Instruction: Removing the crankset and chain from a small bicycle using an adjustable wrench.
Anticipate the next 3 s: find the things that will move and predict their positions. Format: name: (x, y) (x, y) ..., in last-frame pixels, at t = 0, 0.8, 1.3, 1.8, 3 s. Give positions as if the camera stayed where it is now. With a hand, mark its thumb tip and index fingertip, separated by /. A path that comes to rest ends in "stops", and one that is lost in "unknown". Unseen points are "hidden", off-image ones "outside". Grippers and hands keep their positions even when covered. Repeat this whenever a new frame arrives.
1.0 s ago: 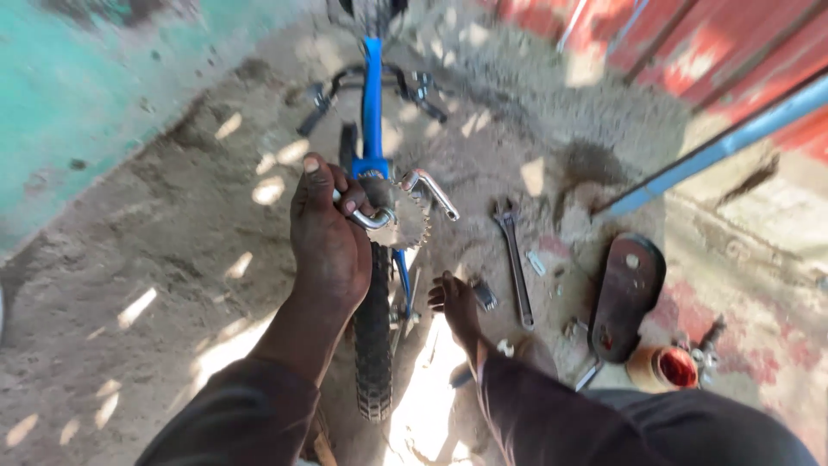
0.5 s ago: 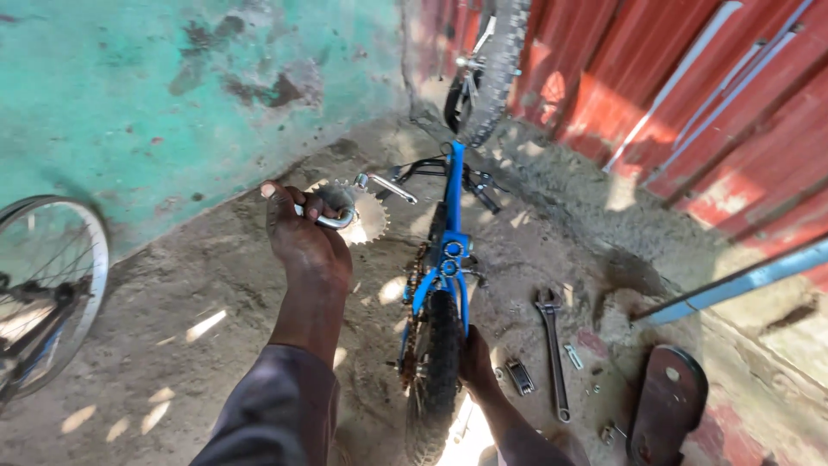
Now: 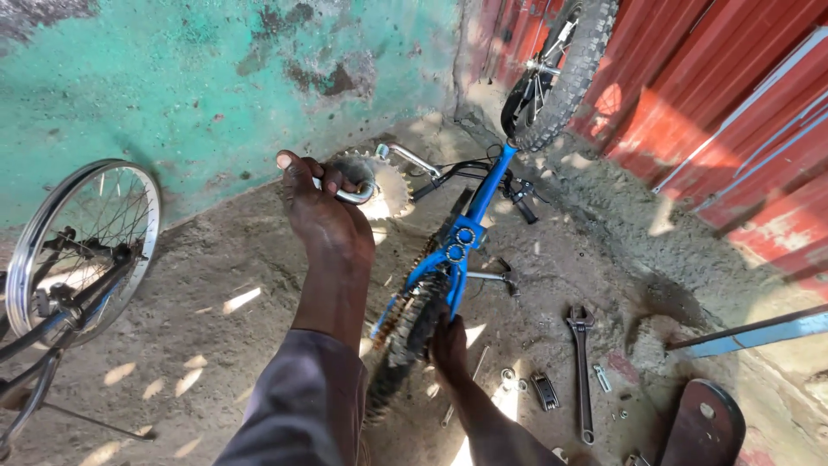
silver crankset with chainring: (371, 185) (386, 198) (397, 191) (423, 200) (422, 214)
small blue bicycle: (463, 236) (443, 231) (439, 225) (449, 229) (450, 228)
left hand: (285, 163)/(309, 172) (297, 161)/(329, 179) (314, 158)/(341, 174) (343, 164)/(369, 182) (350, 178)/(378, 196)
right hand: (446, 312)/(439, 327) (406, 302)/(407, 314) (412, 315)/(416, 304) (407, 323)/(412, 324) (528, 122)/(543, 110)

